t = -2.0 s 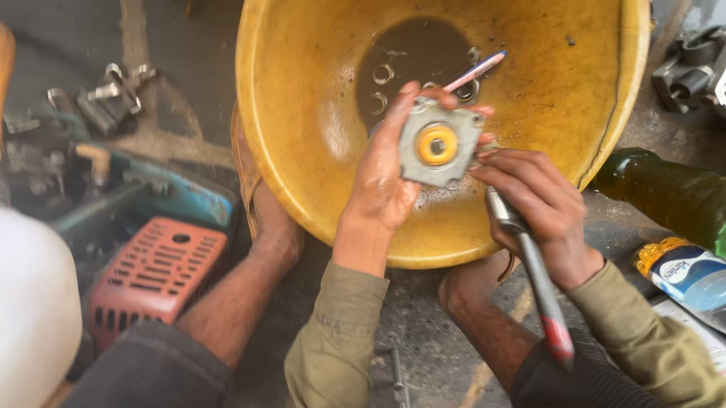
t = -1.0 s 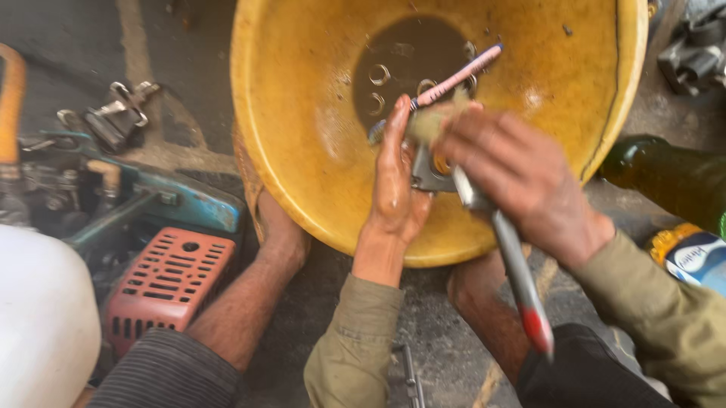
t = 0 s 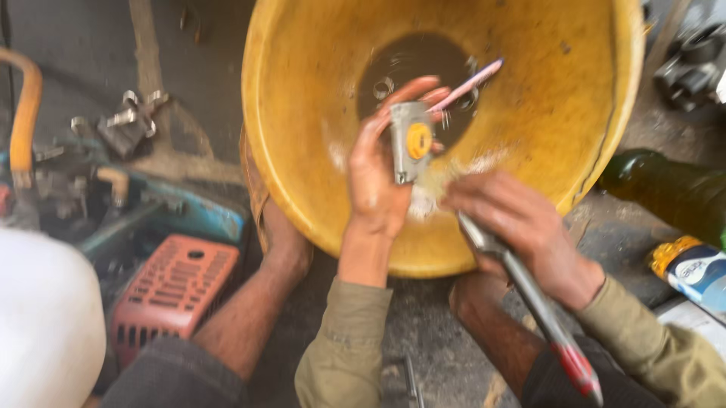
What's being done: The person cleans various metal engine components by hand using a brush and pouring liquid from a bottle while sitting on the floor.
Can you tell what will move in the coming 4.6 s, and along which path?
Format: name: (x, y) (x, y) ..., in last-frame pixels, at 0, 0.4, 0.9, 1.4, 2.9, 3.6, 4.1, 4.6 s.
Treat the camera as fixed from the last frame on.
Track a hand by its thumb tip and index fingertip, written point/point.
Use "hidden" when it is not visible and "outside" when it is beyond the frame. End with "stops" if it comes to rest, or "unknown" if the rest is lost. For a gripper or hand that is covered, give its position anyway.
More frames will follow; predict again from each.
square metal cover with yellow ring: (413, 142) (405, 139) (415, 147) (431, 172) (420, 162) (451, 153) (404, 152) (390, 149)
paintbrush with red-tipped gray handle: (507, 263) (445, 223) (493, 270) (494, 234) (501, 259) (502, 254) (534, 202) (491, 199)
left hand: (382, 109)/(426, 81) (385, 121)/(400, 93) (371, 96)/(440, 116) (365, 117)/(466, 130) (374, 123)/(453, 128) (445, 115)/(459, 147) (373, 115)/(434, 125) (344, 106)/(424, 117)
right hand: (468, 253)/(455, 206) (454, 208)/(423, 175) (443, 232)/(424, 207) (463, 201)/(454, 152) (458, 220)/(451, 176) (478, 204)/(444, 194) (453, 201)/(450, 171) (453, 179)/(436, 155)

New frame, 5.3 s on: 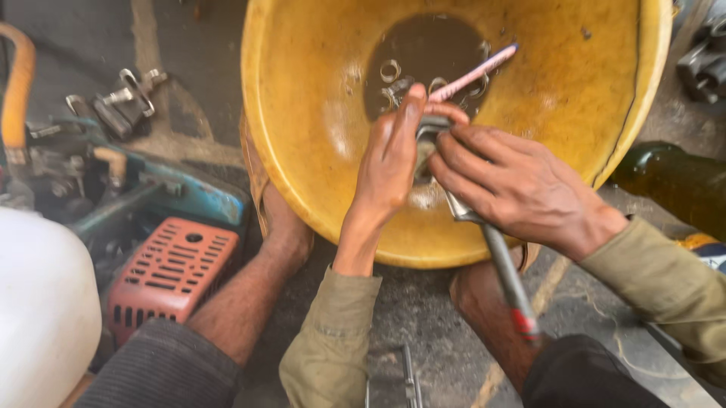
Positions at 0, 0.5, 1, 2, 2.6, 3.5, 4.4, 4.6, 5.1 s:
square metal cover with yellow ring: (428, 145) (417, 140) (402, 136) (413, 112) (411, 134) (404, 144) (424, 111) (415, 101) (402, 112)
paintbrush with red-tipped gray handle: (487, 227) (485, 258) (494, 233) (431, 205) (494, 239) (485, 264) (482, 234) (479, 209) (456, 219)
left hand: (409, 92)/(457, 125) (376, 86)/(449, 108) (356, 83)/(430, 89) (394, 92)/(403, 65) (394, 94)/(410, 86) (385, 119)/(395, 107) (358, 102)/(451, 88) (355, 93)/(440, 73) (329, 78)/(432, 74)
right hand: (464, 180)/(435, 157) (451, 189)/(441, 169) (465, 183)/(442, 156) (453, 169)/(449, 158) (465, 206)/(454, 170) (462, 220)/(449, 189) (445, 176)/(435, 152) (456, 138)/(444, 111) (447, 143)/(425, 116)

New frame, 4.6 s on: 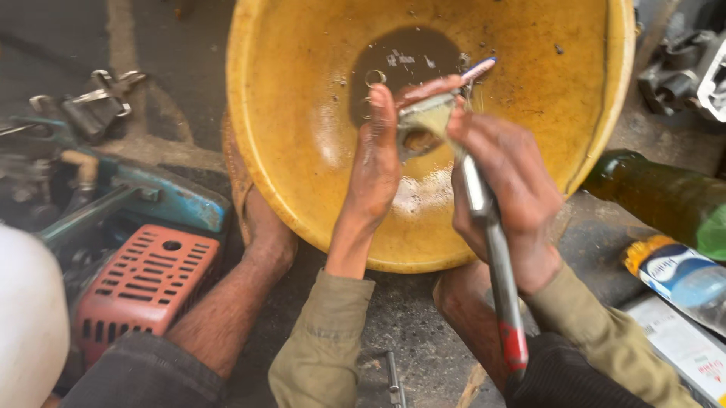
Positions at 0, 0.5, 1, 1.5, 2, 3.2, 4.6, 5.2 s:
square metal cover with yellow ring: (425, 117) (411, 126) (395, 129) (409, 137) (387, 135) (433, 113) (430, 107) (422, 116)
paintbrush with red-tipped gray handle: (490, 224) (475, 232) (477, 264) (516, 215) (437, 244) (418, 206) stops
green plastic bottle: (665, 197) (665, 197) (665, 197) (665, 197) (665, 197) (631, 214) (623, 221) (616, 215)
left hand: (370, 106)/(449, 91) (344, 90)/(441, 91) (338, 85)/(386, 86) (368, 97)/(421, 88) (357, 97)/(395, 82) (448, 128)/(442, 80) (430, 106)/(413, 63) (392, 88)/(441, 63)
right hand: (463, 154)/(455, 129) (454, 158)/(437, 132) (445, 225)/(427, 191) (485, 142)/(481, 111) (478, 251)/(438, 205) (596, 254)/(658, 191) (602, 250)/(630, 200) (604, 249)/(644, 183)

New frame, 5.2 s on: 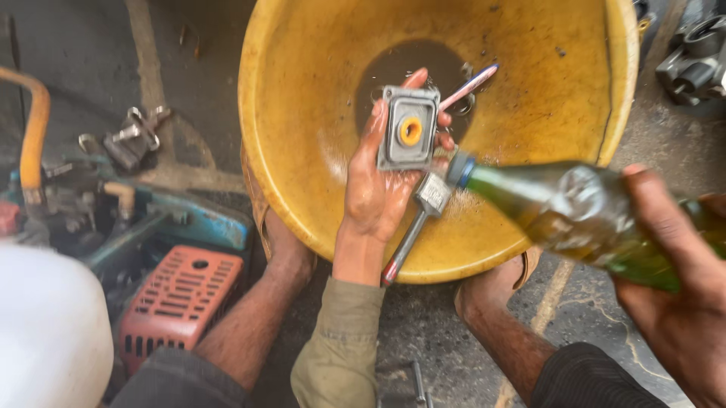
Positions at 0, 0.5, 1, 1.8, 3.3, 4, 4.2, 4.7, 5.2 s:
square metal cover with yellow ring: (408, 129) (423, 141) (423, 138) (424, 128) (459, 133) (524, 176) (606, 161) (657, 124) (641, 121)
green plastic bottle: (596, 215) (635, 178) (603, 208) (582, 223) (713, 247) outside stops
left hand: (374, 106)/(423, 76) (397, 108)/(443, 96) (397, 107)/(445, 90) (418, 123)/(434, 84) (462, 148)/(480, 104) (524, 168)/(514, 130) (499, 136)/(482, 97) (436, 116)/(424, 96) (441, 124)/(442, 101)
right hand: (609, 247)/(640, 177) (602, 250)/(638, 170) (599, 249)/(644, 173) (599, 267)/(620, 192) (622, 250)/(695, 221) (494, 214)/(575, 127) (569, 196)/(678, 135) (621, 126)/(677, 113) (485, 233)/(473, 185)

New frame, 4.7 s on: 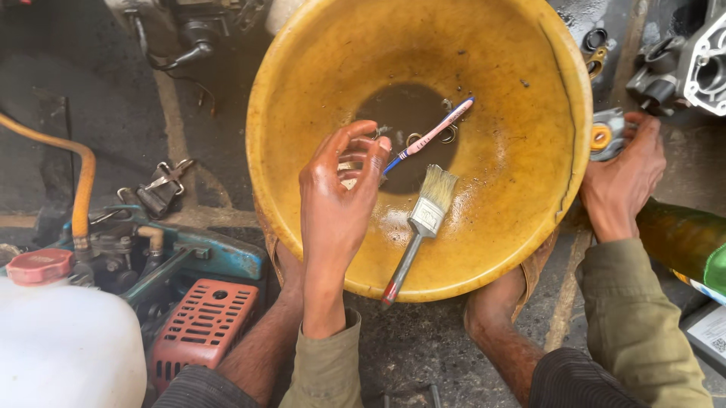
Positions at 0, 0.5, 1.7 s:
square metal cover with yellow ring: (604, 136) (583, 135) (583, 135)
pink and blue toothbrush: (425, 139) (425, 139) (389, 136)
small metal coil spring: (413, 139) hidden (375, 165)
left hand: (384, 150)/(375, 134) (409, 154)/(406, 134) (383, 175)/(381, 161)
right hand: (573, 140)/(620, 124) (454, 249)/(436, 205) (432, 158)/(404, 130)

